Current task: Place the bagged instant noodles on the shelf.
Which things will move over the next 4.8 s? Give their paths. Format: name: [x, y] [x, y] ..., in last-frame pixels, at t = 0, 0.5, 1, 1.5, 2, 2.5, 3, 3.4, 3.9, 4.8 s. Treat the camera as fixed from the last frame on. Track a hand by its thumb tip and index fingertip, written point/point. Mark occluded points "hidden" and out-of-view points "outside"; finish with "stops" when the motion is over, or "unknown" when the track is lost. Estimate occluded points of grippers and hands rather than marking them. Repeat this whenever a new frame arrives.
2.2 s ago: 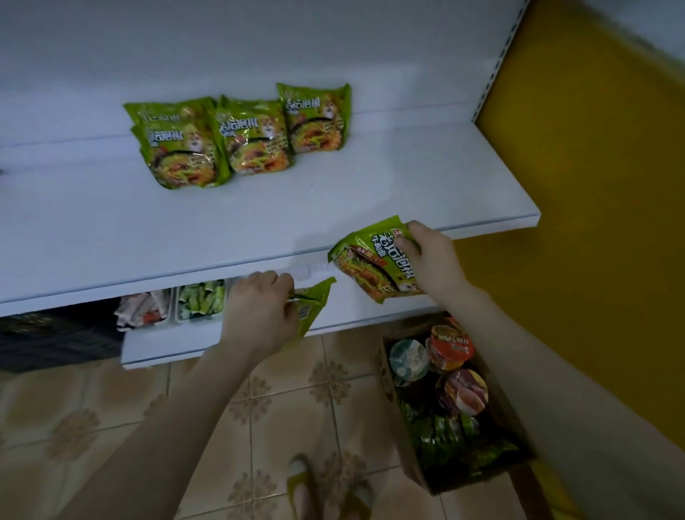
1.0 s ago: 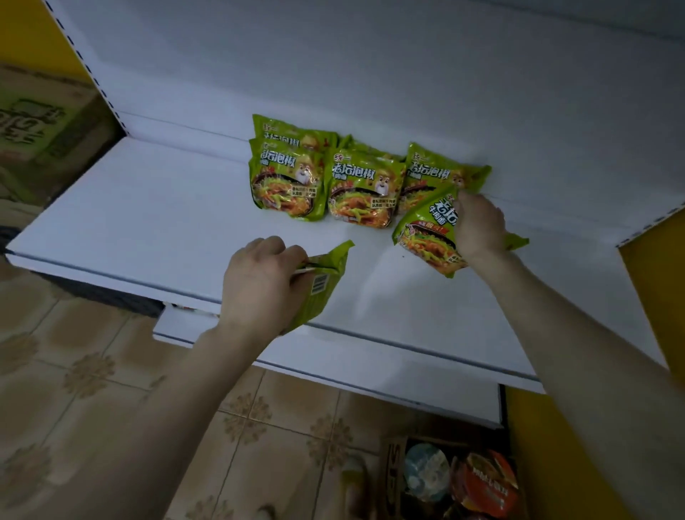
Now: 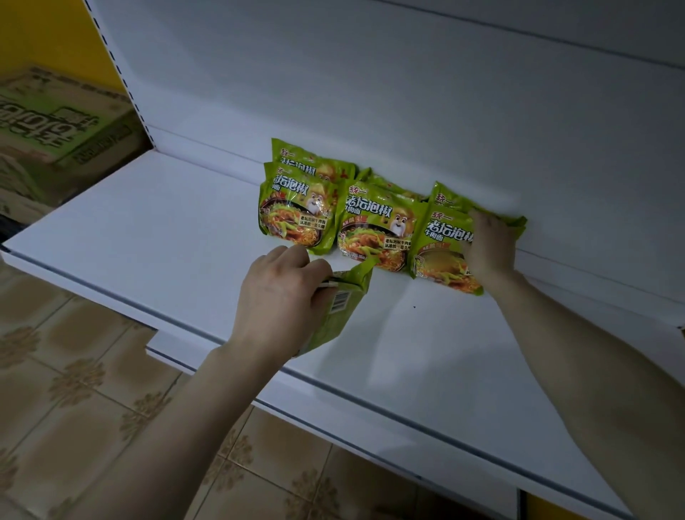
green instant noodle bag: [451, 249] [464, 251] stops
green instant noodle bag: [338, 303] [331, 317] [313, 321] [293, 384] [271, 340] [268, 284] [272, 253] [317, 224] [317, 221] [307, 221]
left hand: [325, 286]/[317, 290] [307, 309]/[295, 309] [252, 419]/[249, 412] [143, 423]/[157, 302] [136, 374]/[169, 322] [185, 305]/[206, 303] [218, 285]/[219, 269] [214, 341]/[235, 284] [222, 334]/[230, 302] [224, 368]/[222, 362]
right hand: [468, 244]/[472, 218] [394, 245]/[396, 272] [291, 320]/[287, 328] [203, 343]/[190, 328] [312, 255]/[305, 243] [275, 297]/[300, 304] [265, 262]/[269, 253] [310, 224]/[321, 218] [311, 224]/[323, 217] [330, 249]/[342, 256]

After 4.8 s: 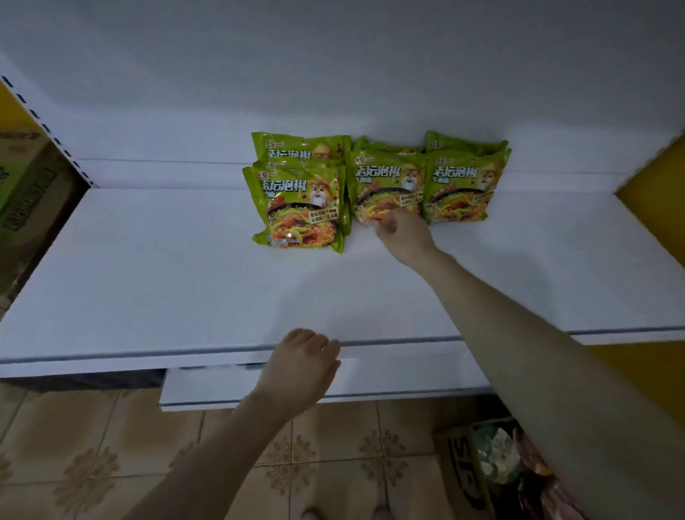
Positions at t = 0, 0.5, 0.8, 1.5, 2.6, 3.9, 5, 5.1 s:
green instant noodle bag: hidden hidden outside outside outside outside [495, 319] [473, 297]
green instant noodle bag: hidden hidden hidden hidden outside outside [376, 435] [364, 419]
left hand: [330, 366]/[325, 362] outside/[525, 518] outside outside outside outside [325, 445]/[312, 435] [318, 413]/[299, 403]
right hand: [377, 221]/[384, 225] [653, 419]/[647, 427] outside outside outside outside [527, 267]/[512, 259] [503, 244]/[489, 233]

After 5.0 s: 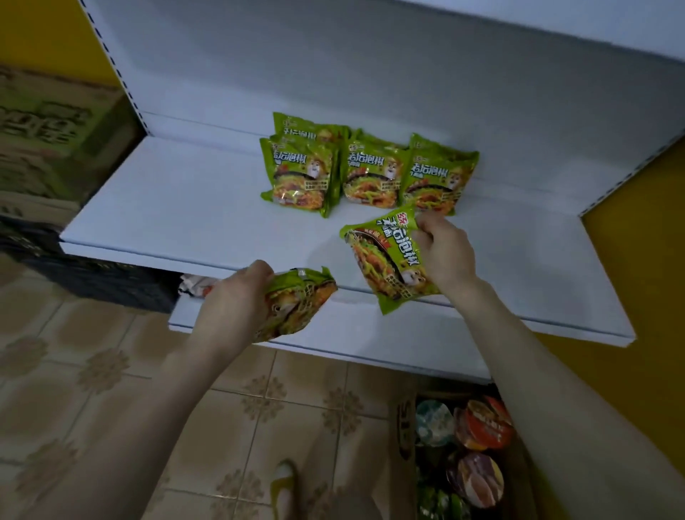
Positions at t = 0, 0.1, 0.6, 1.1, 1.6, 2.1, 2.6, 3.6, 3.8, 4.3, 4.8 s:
green instant noodle bag: [392, 258] [385, 245] [373, 183] [363, 187] [365, 187] [369, 179] stops
green instant noodle bag: [293, 302] [289, 295] [295, 257] [300, 244] [305, 240] [315, 232] [355, 209] [436, 199] [441, 197] [427, 196] [421, 195]
left hand: [260, 296]/[256, 294] [260, 276]/[253, 276] [272, 221]/[272, 222] [280, 198]/[278, 208] [292, 192]/[285, 202] [302, 176]/[302, 186] [319, 157]/[318, 164] [382, 256]/[367, 235] [389, 267]/[370, 247] [389, 269]/[371, 250] [389, 269]/[372, 252]
right hand: [417, 227]/[414, 223] [409, 212]/[407, 205] [378, 157]/[377, 159] [358, 168]/[361, 145] [378, 174]/[366, 150] [346, 190]/[338, 175] [390, 187]/[389, 173] [452, 202]/[458, 190] [456, 202]/[463, 192] [445, 196]/[456, 191] [457, 201]/[471, 196]

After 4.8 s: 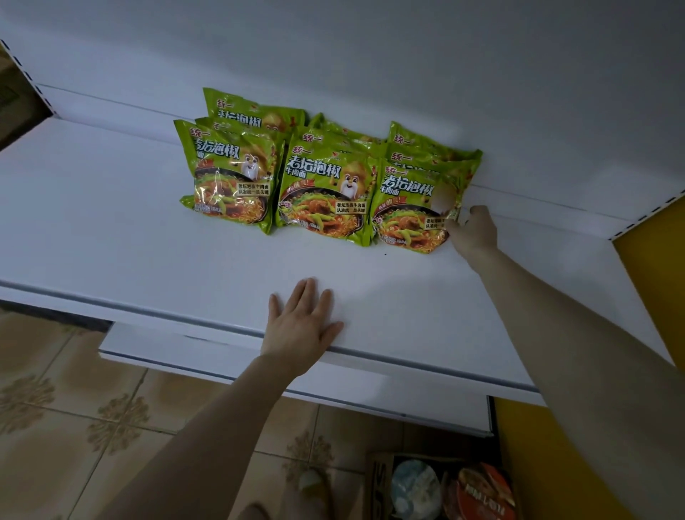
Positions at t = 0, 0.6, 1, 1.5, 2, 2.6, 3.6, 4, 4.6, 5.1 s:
green instant noodle bag: hidden hidden hidden hidden outside outside [618, 504] [376, 341] [261, 230] [233, 212]
green instant noodle bag: hidden hidden hidden hidden outside outside outside [121, 419] outside outside
left hand: [346, 315]/[329, 285] [438, 470]/[400, 477] outside outside outside outside outside/[420, 511] [28, 399]/[62, 371] outside outside
right hand: [451, 218]/[472, 212] [621, 442]/[618, 438] outside outside outside outside outside [423, 345]/[413, 342] [279, 198]/[273, 214] [248, 196]/[248, 196]

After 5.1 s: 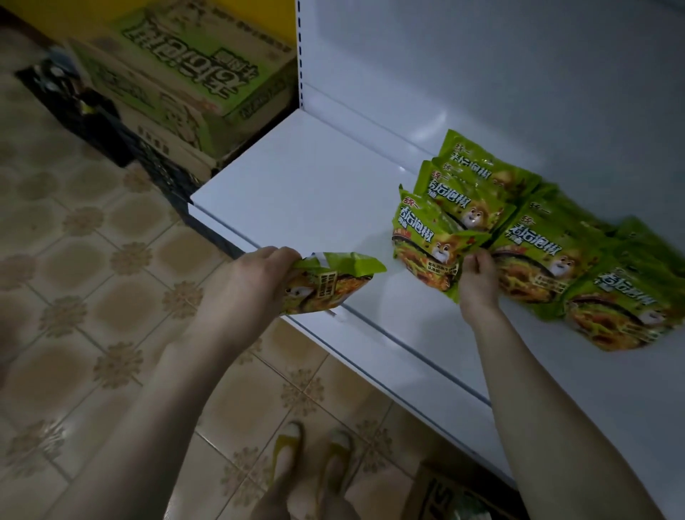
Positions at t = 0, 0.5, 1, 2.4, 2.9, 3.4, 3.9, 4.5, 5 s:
green instant noodle bag: [432, 246] [438, 236] [432, 238] [422, 229] stops
green instant noodle bag: [324, 282] [323, 264] [340, 266] [500, 315] [552, 316] [517, 281] [510, 278] stops
left hand: [294, 271]/[296, 267] [297, 246]/[299, 246] [318, 241]/[319, 243] [451, 311]/[451, 270] [474, 359]/[454, 340] [479, 361]/[465, 322] [475, 357]/[459, 325] [475, 364]/[463, 344] outside
right hand: [473, 253]/[465, 247] [465, 254]/[460, 248] [463, 256]/[456, 259] [540, 338]/[549, 314] [578, 330]/[585, 322] [547, 294]/[548, 287] [540, 290]/[535, 292] [578, 348]/[579, 343] outside

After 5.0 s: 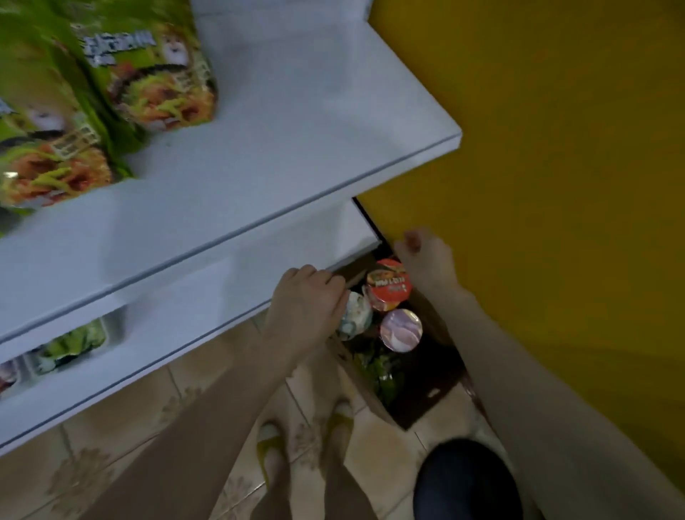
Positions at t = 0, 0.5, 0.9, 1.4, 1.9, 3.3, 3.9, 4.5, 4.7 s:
green instant noodle bag: hidden hidden [402, 365] [392, 369] [392, 367] [397, 253] [156, 233] [163, 117] [162, 79]
green instant noodle bag: hidden hidden [391, 374] [373, 382] [386, 380] [375, 341] outside outside outside
left hand: [342, 288]/[328, 303] [394, 368]/[397, 362] [384, 359]/[383, 359] [373, 373]/[370, 373] [387, 372]/[390, 374] [348, 338]/[356, 326] outside outside outside
right hand: [399, 238]/[406, 234] [473, 337]/[476, 336] [413, 365]/[417, 366] [386, 379]/[395, 372] [404, 379]/[399, 376] [439, 238]/[423, 238] [199, 193]/[193, 206] [200, 110]/[183, 104] [200, 84]/[180, 70]

